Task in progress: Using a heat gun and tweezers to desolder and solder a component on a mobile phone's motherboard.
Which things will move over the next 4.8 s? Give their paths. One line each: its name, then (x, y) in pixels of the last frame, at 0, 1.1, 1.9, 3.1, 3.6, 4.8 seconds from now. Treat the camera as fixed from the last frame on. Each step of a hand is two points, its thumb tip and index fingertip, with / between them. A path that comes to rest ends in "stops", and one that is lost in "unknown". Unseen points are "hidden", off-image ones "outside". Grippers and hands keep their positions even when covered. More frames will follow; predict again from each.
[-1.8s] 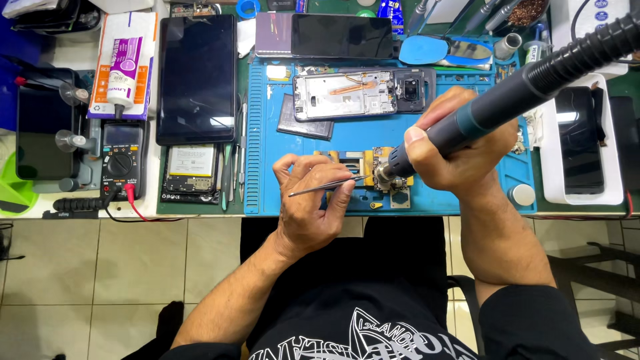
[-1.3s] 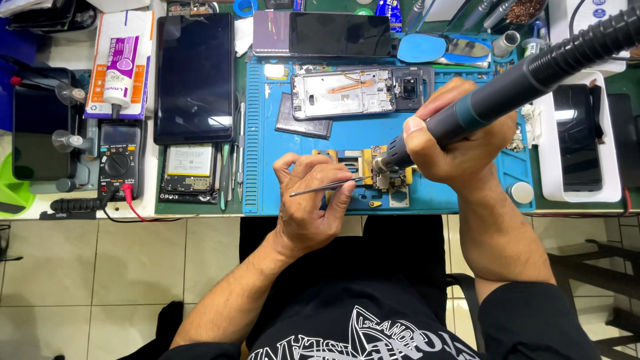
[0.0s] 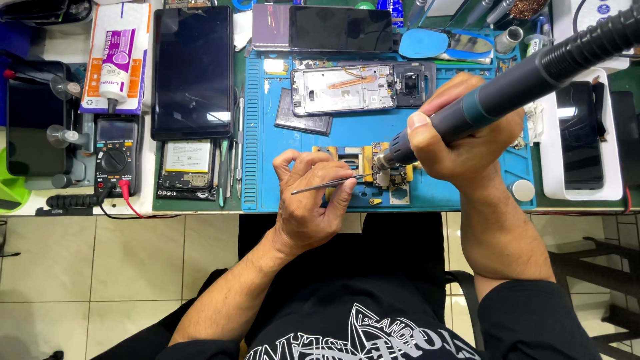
dark grey heat gun with teal band: (490, 101) (503, 107) stops
right hand: (415, 112)/(429, 112) (433, 110)/(448, 110) (427, 112)/(438, 112) stops

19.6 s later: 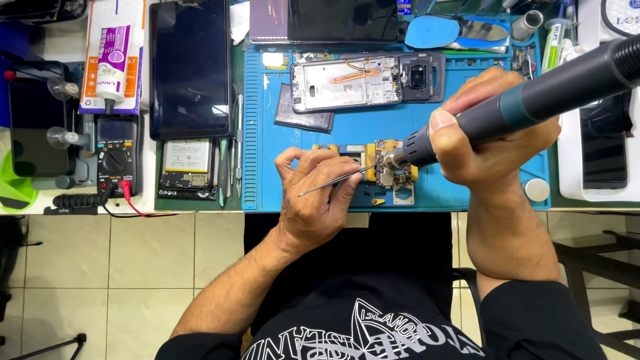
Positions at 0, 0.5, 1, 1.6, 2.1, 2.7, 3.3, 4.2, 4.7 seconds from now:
dark grey heat gun with teal band: (520, 107) (520, 108) (519, 107) (520, 108) (520, 107) (520, 107) (520, 107) (520, 107) (501, 104)
right hand: (441, 112)/(455, 110) (441, 112)/(455, 110) (441, 111)/(455, 109) (442, 112)/(456, 110) (441, 112)/(455, 110) (442, 112)/(456, 110) (443, 111)/(457, 109) (442, 112)/(455, 111) (426, 110)/(440, 110)

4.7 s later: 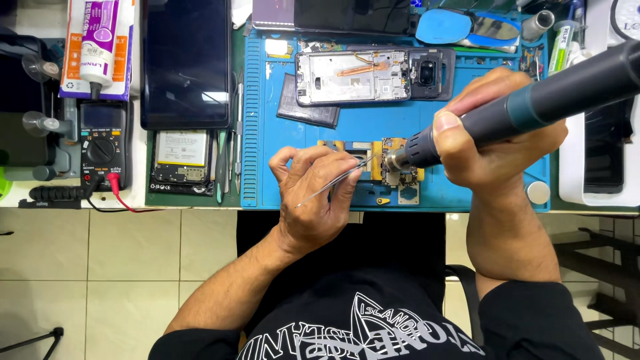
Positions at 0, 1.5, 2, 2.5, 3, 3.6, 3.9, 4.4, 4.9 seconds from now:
dark grey heat gun with teal band: (524, 109) (523, 105) (520, 105) (511, 107) (513, 104) (515, 104) (510, 105) (507, 103) (516, 97)
right hand: (444, 111)/(458, 112) (438, 114)/(451, 116) (436, 113)/(450, 113) (429, 116)/(445, 118) (431, 113)/(445, 116) (433, 114)/(447, 117) (429, 118)/(443, 121) (428, 118)/(442, 121) (434, 107)/(449, 110)

